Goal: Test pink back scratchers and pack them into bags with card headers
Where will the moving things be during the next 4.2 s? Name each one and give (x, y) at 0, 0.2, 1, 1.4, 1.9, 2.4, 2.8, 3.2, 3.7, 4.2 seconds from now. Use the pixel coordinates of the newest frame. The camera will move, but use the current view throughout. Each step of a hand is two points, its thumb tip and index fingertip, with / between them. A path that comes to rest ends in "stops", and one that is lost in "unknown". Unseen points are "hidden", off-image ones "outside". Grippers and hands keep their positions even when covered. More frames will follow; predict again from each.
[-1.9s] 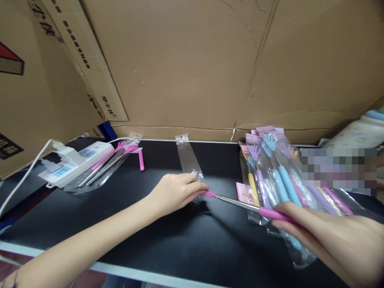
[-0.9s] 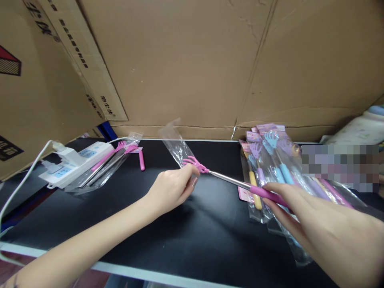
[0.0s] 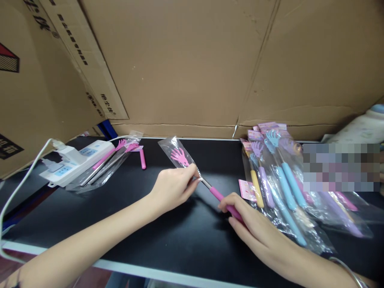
pink back scratcher: (205, 183) (205, 190) (207, 190) (207, 178) (210, 176) (211, 176) (211, 175) (210, 176) (213, 168) (221, 150)
clear plastic bag: (182, 160) (188, 166) (204, 174) (207, 176) (210, 175) (212, 176) (212, 176) (211, 176) (213, 162) (223, 153)
left hand: (196, 179)/(193, 180) (203, 191)/(200, 191) (214, 210)/(210, 212) (222, 219)/(215, 220) (227, 224)/(221, 220) (213, 222)/(217, 201) (212, 202)/(212, 202) (212, 199)/(210, 199) (211, 171)/(214, 172) (225, 95)/(227, 88)
right hand: (232, 217)/(221, 210) (232, 232)/(215, 215) (226, 233)/(223, 230) (227, 217)/(220, 206) (227, 213)/(226, 213) (226, 205)/(230, 211) (228, 204)/(227, 210) (231, 198)/(226, 202) (241, 170)/(232, 172) (247, 89)/(243, 93)

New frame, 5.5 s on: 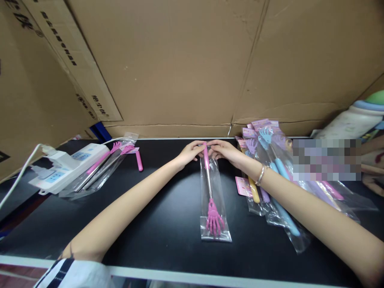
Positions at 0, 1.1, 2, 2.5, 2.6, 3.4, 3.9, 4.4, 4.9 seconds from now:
pink back scratcher: (209, 182) (211, 185) (212, 182) (212, 184) (212, 184) (213, 185) (214, 184) (210, 178) (218, 166)
clear plastic bag: (212, 190) (215, 194) (215, 191) (216, 192) (216, 192) (217, 194) (218, 193) (213, 188) (220, 165)
left hand: (206, 145)/(207, 144) (204, 145)/(205, 146) (204, 145)/(205, 144) (203, 145)/(202, 146) (203, 145)/(202, 146) (202, 148)/(200, 145) (203, 149)/(198, 147) (207, 136)/(201, 133) (216, 115)/(208, 120)
right hand: (211, 148)/(206, 146) (211, 149)/(206, 146) (211, 147)/(209, 144) (213, 148)/(212, 145) (213, 149)/(212, 145) (210, 147)/(210, 146) (209, 149)/(213, 144) (211, 139)/(215, 133) (238, 120)/(247, 93)

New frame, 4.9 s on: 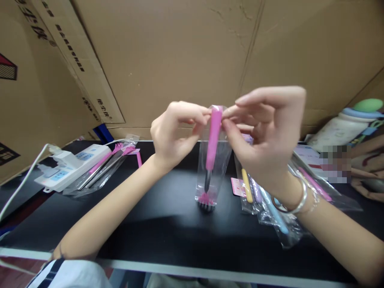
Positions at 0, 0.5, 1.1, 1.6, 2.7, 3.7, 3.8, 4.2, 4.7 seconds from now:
pink back scratcher: (210, 165) (208, 185) (209, 190) (208, 181) stops
clear plastic bag: (212, 164) (210, 182) (210, 185) (208, 178) stops
right hand: (226, 125)/(233, 104) (233, 219)/(240, 234) (223, 240)/(216, 235) (224, 216)/(219, 220) (225, 221)/(218, 223) (225, 221)/(219, 225) (225, 220)/(219, 225) (225, 221)/(219, 224) (228, 218)/(222, 221)

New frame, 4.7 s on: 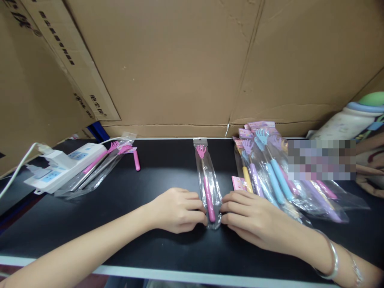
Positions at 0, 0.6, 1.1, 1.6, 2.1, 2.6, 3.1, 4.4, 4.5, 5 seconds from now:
pink back scratcher: (206, 179) (203, 180) (205, 182) (205, 179) (207, 185) (204, 191) (208, 198) stops
clear plastic bag: (208, 179) (207, 181) (209, 182) (211, 180) (213, 187) (210, 191) (215, 198) stops
pink and white header card: (239, 184) (239, 184) (239, 184) (239, 184) (239, 184) (239, 184) (240, 185) (230, 156) (228, 155) (220, 153)
left hand: (197, 216)/(204, 222) (197, 215)/(203, 219) (194, 213)/(195, 216) (192, 198)/(197, 204) (194, 190)/(206, 185) (196, 196)/(210, 193) (197, 199)/(211, 197) (199, 150)/(200, 148) stops
right hand: (230, 219)/(223, 222) (211, 178)/(213, 180) (200, 171)/(199, 168) (207, 168)/(204, 163) (211, 172)/(209, 170) (231, 182)/(227, 172) (240, 188)/(229, 177) (227, 150)/(221, 152) (226, 149)/(220, 152) (222, 157)/(218, 152)

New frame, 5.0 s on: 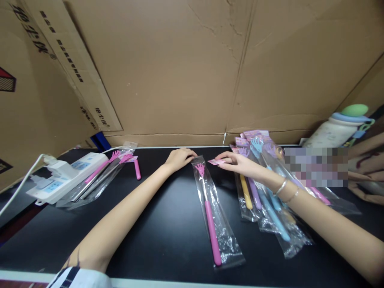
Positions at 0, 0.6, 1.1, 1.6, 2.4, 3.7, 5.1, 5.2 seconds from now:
pink and white header card: (217, 162) (219, 153) (196, 157) (202, 146) (199, 149) stops
left hand: (194, 157)/(197, 158) (191, 152)/(193, 151) (193, 152)/(194, 151) (196, 151)/(197, 147) (196, 150)/(197, 147) (195, 152)/(196, 147) (198, 156)/(197, 153) (197, 156)/(196, 153)
right hand: (219, 165)/(216, 160) (220, 155)/(222, 156) (199, 157)/(198, 157) (205, 146)/(203, 143) (204, 147)/(201, 147) stops

